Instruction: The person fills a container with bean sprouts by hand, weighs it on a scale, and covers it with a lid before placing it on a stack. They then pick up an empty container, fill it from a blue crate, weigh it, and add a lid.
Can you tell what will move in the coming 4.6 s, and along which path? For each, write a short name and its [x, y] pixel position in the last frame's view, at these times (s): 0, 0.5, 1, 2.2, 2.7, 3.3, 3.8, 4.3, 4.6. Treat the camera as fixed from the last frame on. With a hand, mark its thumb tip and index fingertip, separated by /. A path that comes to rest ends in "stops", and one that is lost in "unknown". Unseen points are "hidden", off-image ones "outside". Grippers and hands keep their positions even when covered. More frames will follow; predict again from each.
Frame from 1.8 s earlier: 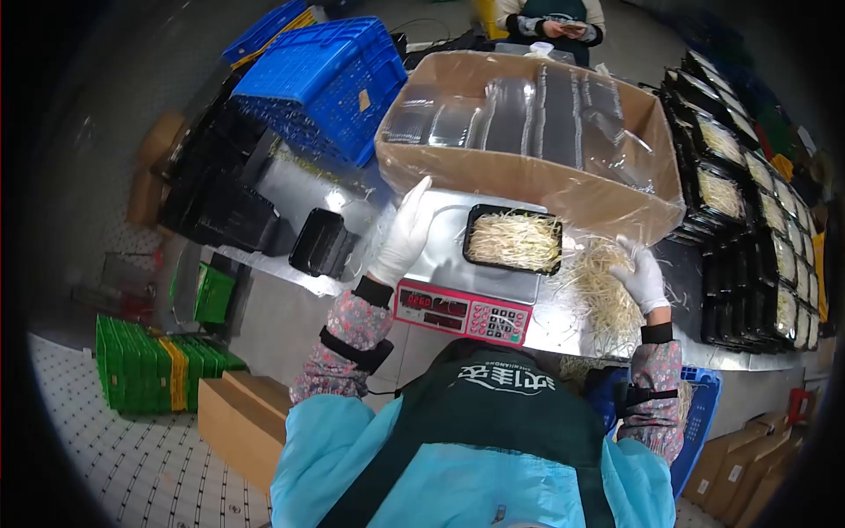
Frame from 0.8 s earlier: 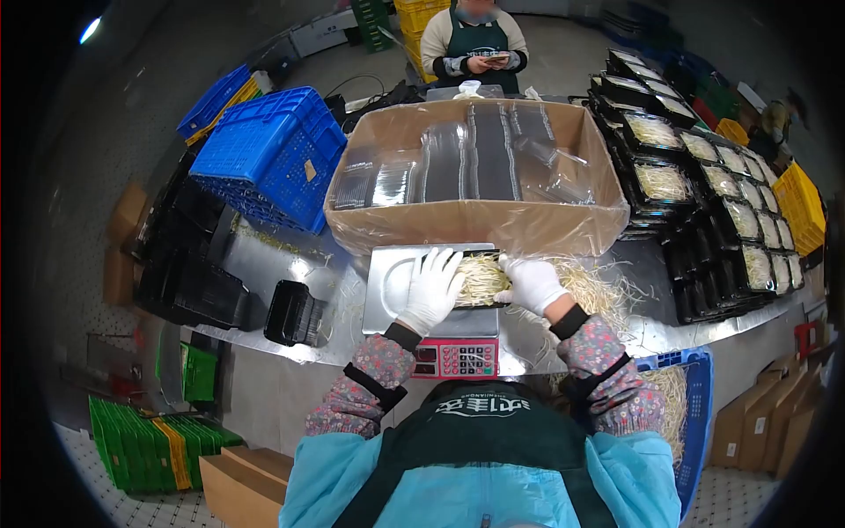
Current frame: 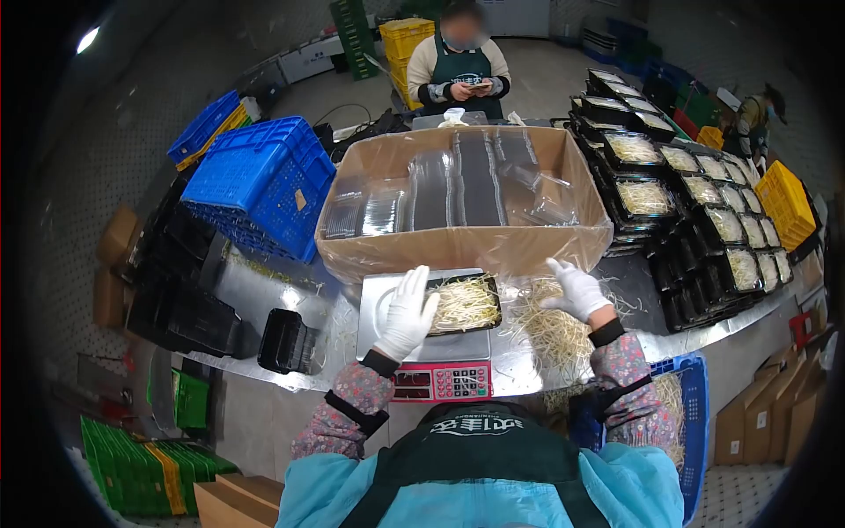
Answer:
clear plastic lid: hidden hidden hidden hidden [549, 217] [435, 298] [451, 303] stops
left hand: [433, 298]/[423, 270] [472, 302]/[465, 284] [401, 282]/[401, 266] [466, 299]/[465, 282] [356, 318]/[355, 306] [370, 283]/[386, 267] [415, 301]/[409, 284] [417, 296]/[418, 290] [418, 296]/[415, 289]
right hand: [545, 305]/[553, 258] [494, 295]/[500, 290] [487, 258]/[487, 255] [483, 259]/[487, 244] [566, 210]/[569, 210] [493, 303]/[475, 298] [493, 293]/[494, 257] [482, 282]/[486, 282] [488, 280]/[491, 283]

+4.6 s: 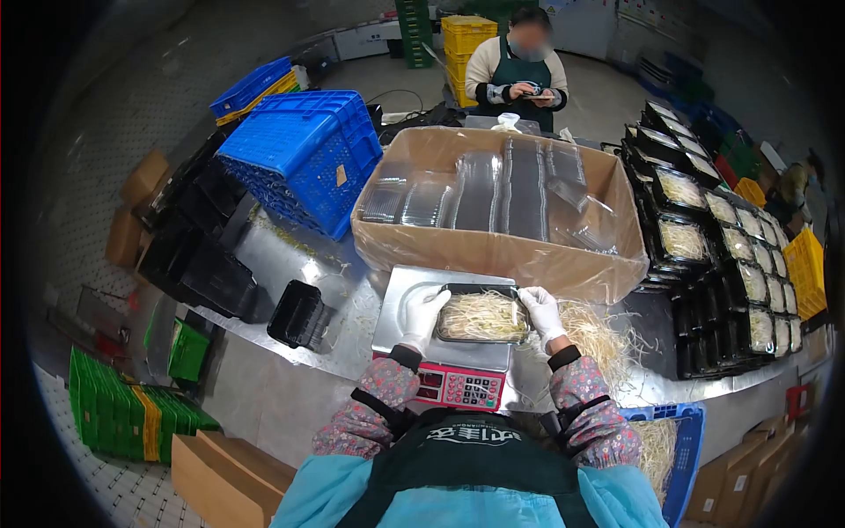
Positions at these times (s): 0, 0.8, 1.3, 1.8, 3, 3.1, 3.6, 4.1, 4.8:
black plastic tray of bean sprouts: [482, 314] [476, 306] [605, 284] [695, 228] stops
clear plastic lid: [482, 313] [475, 304] [603, 282] [695, 226] stops
black plastic tray: [294, 313] [294, 313] [294, 313] [294, 313] [295, 314] [294, 316] [337, 246] [605, 338] [595, 311]
left hand: [447, 296]/[446, 288] [468, 310]/[468, 296] [525, 339]/[511, 299] [506, 324]/[503, 306] [305, 334]/[303, 330] [301, 334]/[299, 330] [333, 269]/[333, 269] [586, 357]/[598, 346] [598, 350]/[613, 330]
right hand: [520, 293]/[523, 296] [500, 354]/[507, 353] [629, 280]/[638, 282] [708, 235]/[703, 243] [673, 270]/[697, 261] [667, 271]/[696, 260] [670, 344]/[691, 345] outside [630, 519]/outside

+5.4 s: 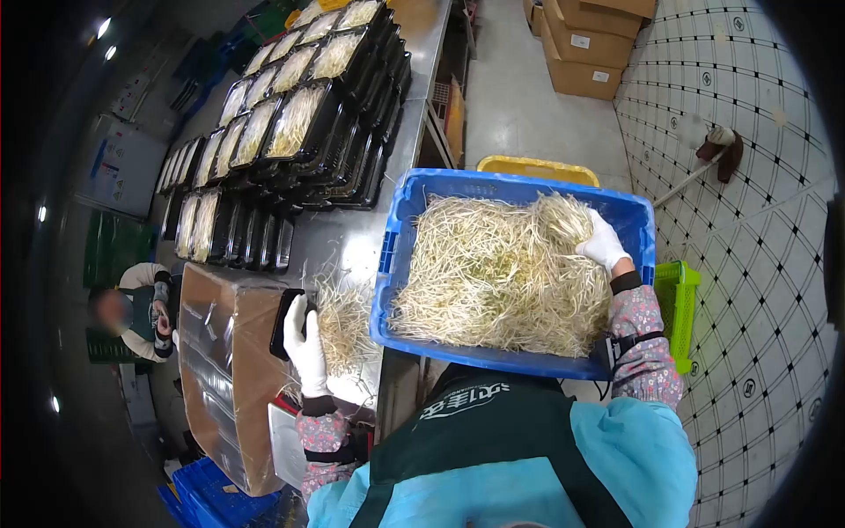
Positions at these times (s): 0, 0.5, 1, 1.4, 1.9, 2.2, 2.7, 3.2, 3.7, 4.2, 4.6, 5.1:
handful of bean sprouts: [562, 222] [467, 295] [456, 285] [458, 295] [446, 320] [474, 277] [453, 298] [458, 313] [459, 306] [442, 299] [419, 307] [439, 280]
left hand: [312, 315]/[300, 298] [426, 303]/[408, 242] [444, 290]/[442, 238] [427, 313]/[427, 293] [451, 291]/[458, 232] [455, 290]/[448, 272] [439, 313]/[448, 290] [451, 299]/[459, 244] [438, 302]/[446, 284] [413, 302]/[402, 273] [382, 302]/[382, 283] [265, 351]/[244, 352]
right hand: [576, 247]/[579, 208] [519, 280]/[522, 214] [486, 288]/[478, 230] [520, 259]/[516, 238] [488, 306]/[479, 239] [498, 288]/[494, 260] [471, 283]/[468, 236] [497, 278]/[487, 246] [521, 238]/[526, 228] [447, 250]/[453, 222] [433, 334]/[422, 270] [444, 311]/[438, 255]

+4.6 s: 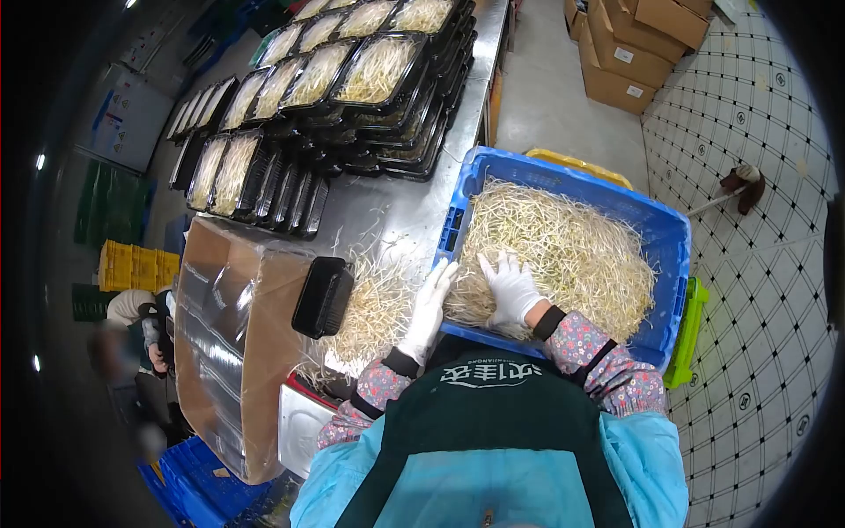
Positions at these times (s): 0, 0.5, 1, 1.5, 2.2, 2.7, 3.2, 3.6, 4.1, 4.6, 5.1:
black plastic tray: [322, 297] [322, 297] [325, 287] [320, 336] [312, 431] [302, 433] stops
handful of bean sprouts: [481, 290] [499, 265] [501, 253] [493, 263] [297, 479] [288, 479] stops
left hand: [446, 281]/[442, 261] [299, 328]/[271, 327] [319, 318]/[315, 325] [294, 360]/[274, 356] [308, 461]/[297, 453] [303, 458]/[280, 455] [301, 451]/[283, 447] [287, 479]/[269, 472] [295, 462]/[275, 454] [303, 438]/[274, 429] [323, 479]/[278, 477]
right hand: [492, 320]/[489, 252] [500, 298]/[500, 239] [520, 280]/[517, 232] [517, 272]/[504, 223] [313, 460]/[290, 455] [316, 460]/[275, 444] [293, 418]/[294, 414] [290, 359]/[293, 354] [309, 427]/[263, 409] [294, 420]/[293, 414] [271, 459]/[268, 455]

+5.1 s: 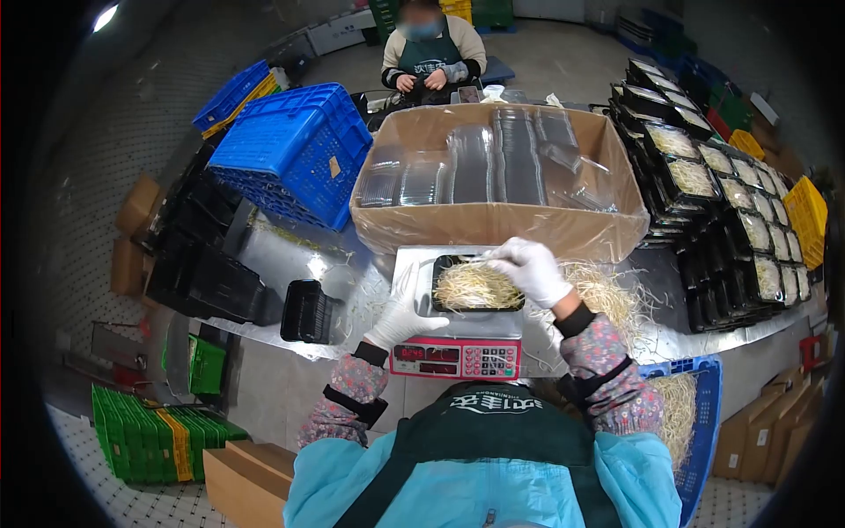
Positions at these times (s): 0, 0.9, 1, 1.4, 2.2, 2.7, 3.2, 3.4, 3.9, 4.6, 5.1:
black plastic tray: [478, 284] [478, 284] [478, 284] [478, 284] [478, 284] [478, 284] [478, 284] [478, 284] [477, 286] [466, 274] [463, 271]
clear plastic lid: [586, 198] [586, 198] [586, 198] [582, 190] [480, 281] [466, 297] [478, 291] [479, 280] [477, 285] [466, 273] [463, 271]
handful of bean sprouts: [477, 285] [480, 276] [481, 275] [479, 283] [479, 283] [479, 283] [479, 283] [479, 283] [477, 289] [467, 276] [459, 276]
left hand: [443, 321]/[420, 262] [484, 290]/[477, 265] [486, 297]/[479, 267] [472, 300]/[464, 255] [418, 257]/[429, 241] [385, 283]/[374, 269] [429, 300]/[423, 273] [440, 270]/[436, 257] [443, 268]/[445, 263] [431, 288]/[425, 291] [466, 292]/[475, 304]
right hand: [494, 266]/[492, 259] [475, 276]/[485, 258] [474, 281]/[483, 258] [594, 182]/[601, 172] [551, 303]/[531, 291] [531, 295]/[530, 286] [524, 290]/[524, 249] [514, 262]/[517, 243] [503, 259]/[505, 260] [506, 283]/[511, 287] [433, 251]/[446, 246]

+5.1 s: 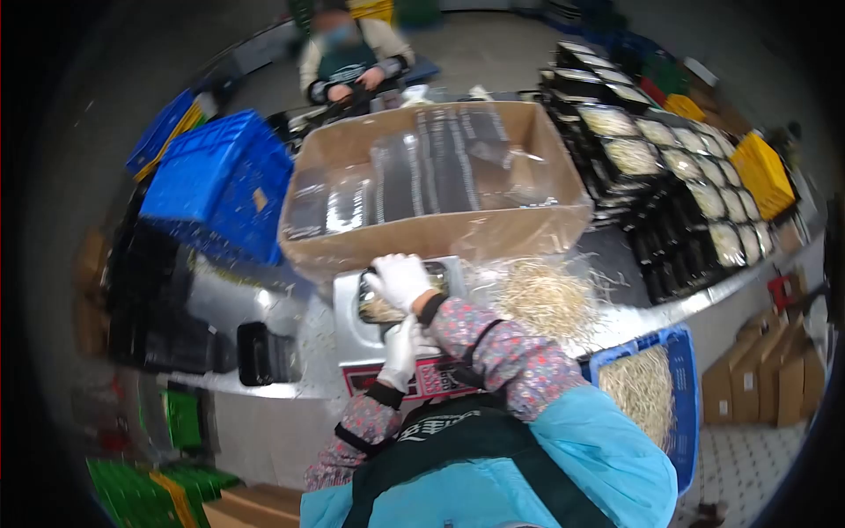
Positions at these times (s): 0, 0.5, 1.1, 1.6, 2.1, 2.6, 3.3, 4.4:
black plastic tray: [403, 293] [404, 304] [407, 299] [574, 275] [611, 249] [612, 254] [622, 252] [621, 257]
clear plastic lid: [403, 292] [406, 303] [411, 297] [573, 275] [611, 248] [612, 253] [622, 251] [621, 256]
handful of bean sprouts: [400, 298] [404, 304] [406, 299] [574, 276] [611, 249] [612, 254] [622, 252] [621, 257]
left hand: [409, 314]/[420, 325] [391, 322]/[397, 339] [392, 315]/[402, 326] [553, 291]/[549, 292] [505, 303]/[508, 297] [401, 330]/[407, 325] [421, 324]/[424, 319] [421, 329]/[422, 323]
right hand: [368, 278]/[381, 269] [604, 255]/[613, 247] [566, 271]/[565, 256] [597, 266]/[603, 268] [623, 255]/[627, 263] [620, 264]/[625, 268] [595, 258]/[619, 237] [591, 224]/[598, 227]

